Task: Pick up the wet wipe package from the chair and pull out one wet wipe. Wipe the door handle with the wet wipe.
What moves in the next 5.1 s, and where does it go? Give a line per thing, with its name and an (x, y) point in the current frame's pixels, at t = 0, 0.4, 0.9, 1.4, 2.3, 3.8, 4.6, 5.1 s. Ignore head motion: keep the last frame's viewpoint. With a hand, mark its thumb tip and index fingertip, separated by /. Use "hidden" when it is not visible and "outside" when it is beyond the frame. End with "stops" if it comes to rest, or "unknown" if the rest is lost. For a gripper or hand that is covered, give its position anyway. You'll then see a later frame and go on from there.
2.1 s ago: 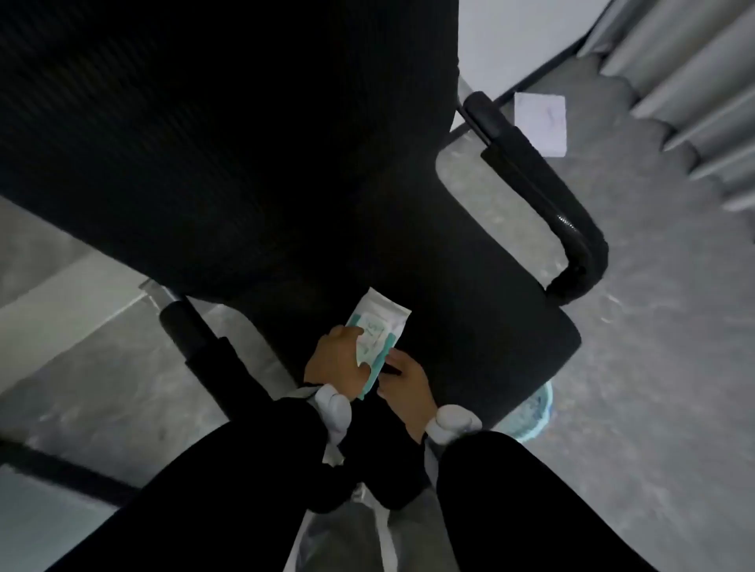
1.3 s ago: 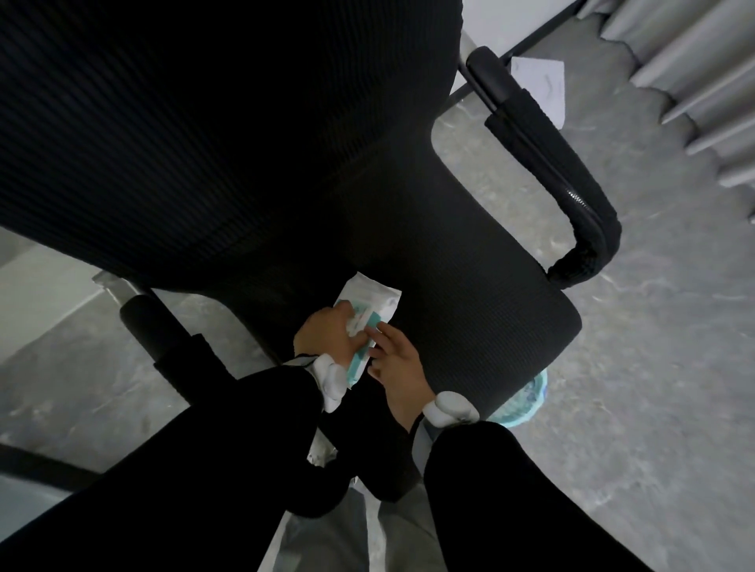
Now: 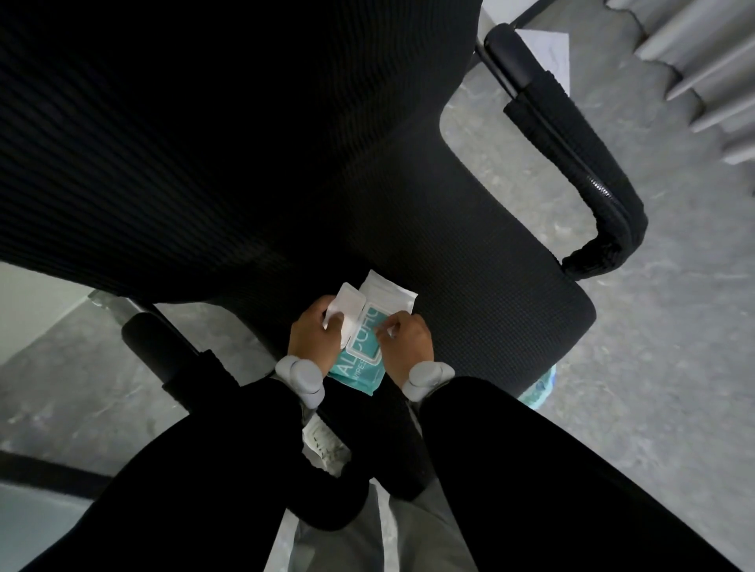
teal and white wet wipe package: (369, 333) (371, 331) (369, 331) (372, 333) (370, 362) stops
left hand: (338, 313)/(341, 299) (337, 314)/(336, 303) (342, 330)/(336, 311) (342, 332)/(341, 314) unknown
right hand: (376, 329)/(383, 330) (369, 368)/(365, 363) (366, 332)/(373, 330) (381, 337)/(384, 343) unknown

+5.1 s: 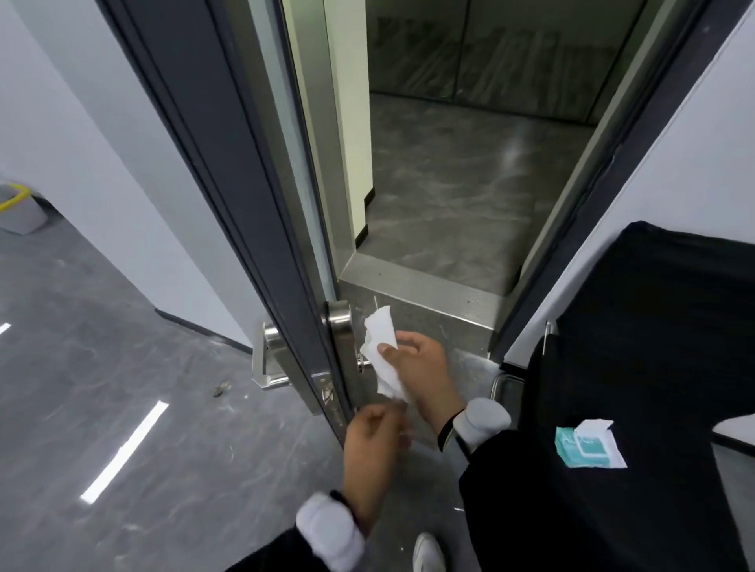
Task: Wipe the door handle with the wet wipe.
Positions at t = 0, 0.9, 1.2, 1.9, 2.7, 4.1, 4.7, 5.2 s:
white wet wipe: (381, 350) (372, 343) (373, 321) (369, 352) (360, 361) (371, 317) (348, 344) (350, 360)
frosted glass door with dark frame and lever handle: (265, 224) (265, 224) (265, 224) (267, 226) (265, 235) (262, 233) (261, 239) (261, 233)
left hand: (403, 401)/(404, 424) (382, 350)/(398, 366) (382, 328)/(391, 343) (365, 382)/(367, 369) (336, 381)/(358, 370) (344, 381)/(352, 375) (335, 373)/(346, 374) (346, 369)/(351, 386)
right hand: (381, 347)/(389, 339) (370, 349)/(373, 356) (365, 316)/(370, 324) (360, 366)/(359, 363) (370, 367)/(348, 352) (382, 316)/(371, 315) (362, 349)/(346, 347) (364, 365)/(345, 363)

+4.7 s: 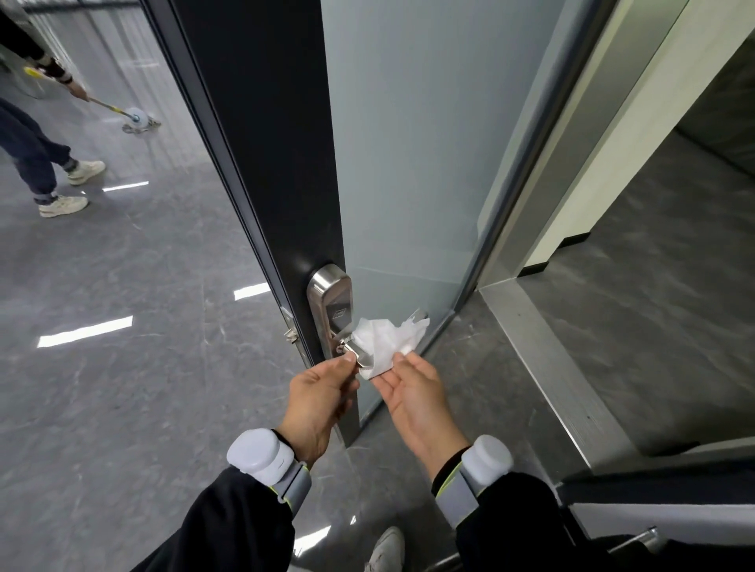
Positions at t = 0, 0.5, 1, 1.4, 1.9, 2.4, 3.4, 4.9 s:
white wet wipe: (387, 341) (378, 355) (419, 318) (369, 377) (436, 325) (363, 300) (335, 309) (322, 343)
frosted glass door with dark frame and lever handle: (372, 195) (374, 190) (374, 189) (376, 193) (380, 191) (384, 188) (352, 186) (313, 171)
left hand: (354, 353)/(361, 362) (363, 358)/(357, 375) (365, 357)/(364, 371) (368, 362)/(366, 371) (367, 361)/(375, 375) (373, 366)/(380, 372) (275, 306)/(288, 370) (265, 272)/(220, 288)
right hand: (394, 355)/(383, 342) (384, 370)/(373, 354) (429, 332)/(421, 317) (365, 384)/(353, 368) (445, 338)/(436, 320) (387, 320)/(372, 296) (345, 327)/(356, 282) (321, 360)/(316, 338)

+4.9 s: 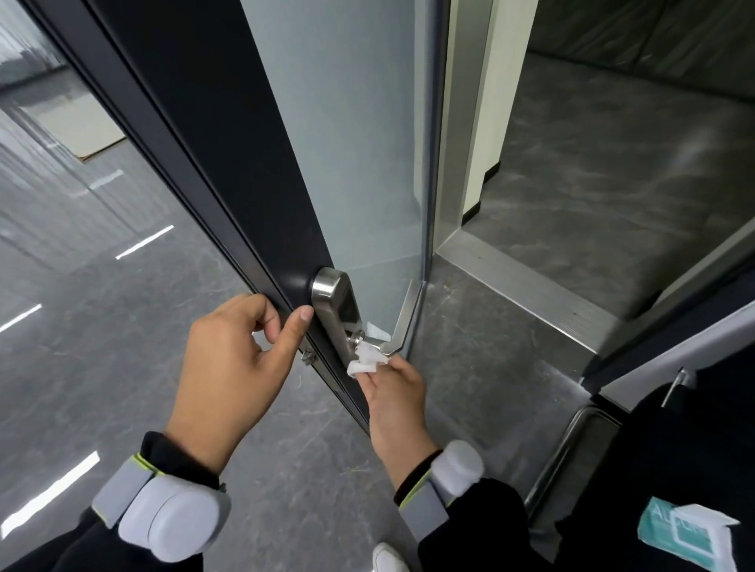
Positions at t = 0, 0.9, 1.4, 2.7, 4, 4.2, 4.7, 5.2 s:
white wet wipe: (369, 356) (386, 338) (423, 293) (507, 341) (622, 263) (614, 297) (690, 247) (621, 313)
frosted glass door with dark frame and lever handle: (301, 189) (304, 189) (313, 176) (507, 144) (636, 78) (645, 90) (650, 105) (642, 124)
left hand: (306, 309)/(270, 347) (321, 311)/(281, 350) (335, 317)/(286, 341) (453, 330)/(462, 300) (556, 313)/(556, 298) (552, 303)/(563, 292) (546, 286)/(564, 282) (534, 283)/(553, 273)
right hand: (374, 373)/(364, 354) (399, 367)/(375, 346) (445, 316)/(425, 298) (504, 353)/(490, 351) (622, 305)/(626, 272) (605, 335)/(612, 313) (709, 269)/(702, 276) (613, 331)/(616, 320)

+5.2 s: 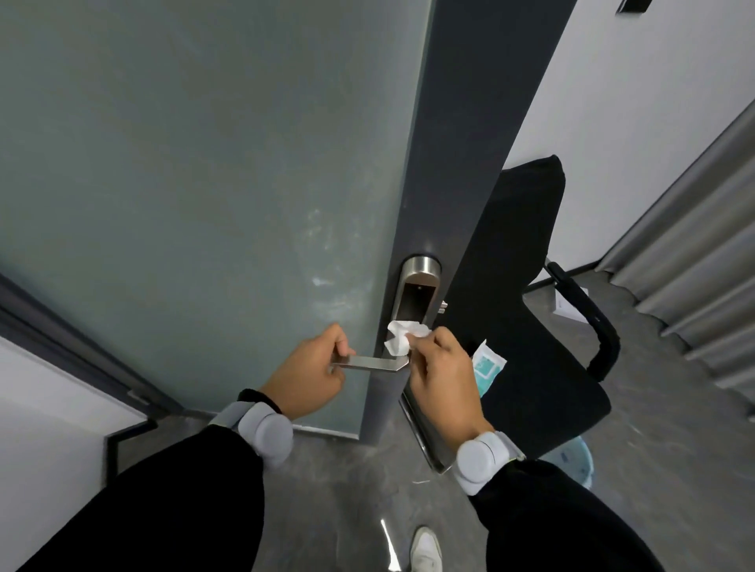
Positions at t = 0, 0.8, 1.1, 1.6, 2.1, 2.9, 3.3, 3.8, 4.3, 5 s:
white wet wipe: (403, 336) (311, 371) (391, 380) (333, 350) (403, 355) (380, 381) (364, 386) (380, 376) (374, 374) (426, 374)
frosted glass door with dark frame and lever handle: (277, 200) (275, 198) (281, 202) (279, 204) (269, 185) (270, 192) (270, 196) (271, 202) (272, 207) (272, 216)
left hand: (333, 373)/(342, 356) (308, 343)/(333, 352) (322, 345)/(338, 353) (305, 334)/(329, 361) (335, 362)/(341, 354) (334, 374)/(357, 357) (327, 379)/(353, 360) (334, 385)/(354, 360) (333, 385)/(352, 346) (341, 388)/(354, 357)
right hand: (414, 353)/(405, 342) (323, 406)/(314, 387) (407, 406)/(390, 384) (329, 381)/(328, 369) (415, 359)/(413, 358) (395, 372)/(376, 368) (377, 390)/(351, 373) (408, 390)/(397, 375) (424, 359)/(365, 359) (428, 377)/(406, 395)

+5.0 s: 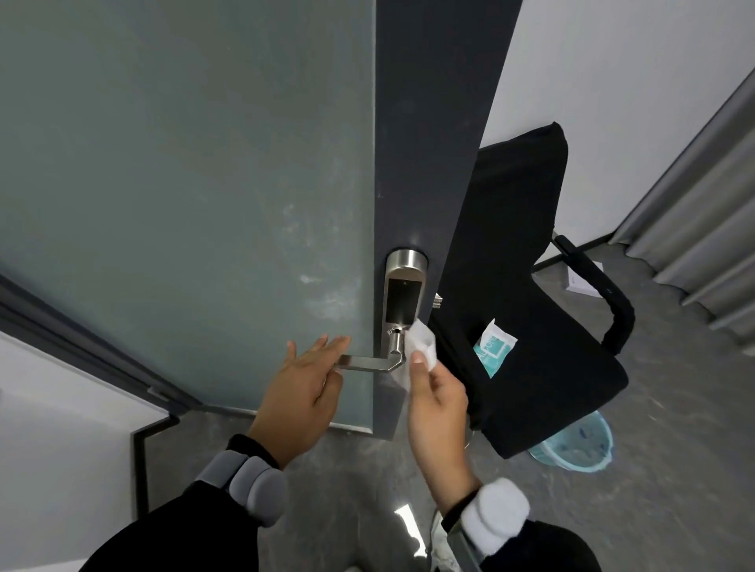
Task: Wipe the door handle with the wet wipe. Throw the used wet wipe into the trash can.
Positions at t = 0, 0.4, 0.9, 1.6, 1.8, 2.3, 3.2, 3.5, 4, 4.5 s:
white wet wipe: (419, 349) (403, 349) (436, 350) (316, 341) (344, 347) (377, 383) (393, 366) (427, 345) (351, 333) (362, 355)
left hand: (335, 368)/(349, 338) (337, 373)/(350, 345) (332, 377)/(346, 346) (291, 366)/(317, 365) (299, 365)/(318, 350) (307, 368)/(317, 345) (349, 400)/(356, 358) (349, 395)/(359, 351) (344, 392)/(351, 346) (307, 399)/(322, 375)
right hand: (421, 352)/(400, 371) (401, 381)/(406, 347) (443, 349)/(424, 350) (304, 388)/(312, 356) (343, 400)/(344, 358) (405, 382)/(379, 374) (405, 365)/(400, 354) (440, 342)/(418, 337) (338, 366)/(343, 336) (370, 405)/(361, 359)

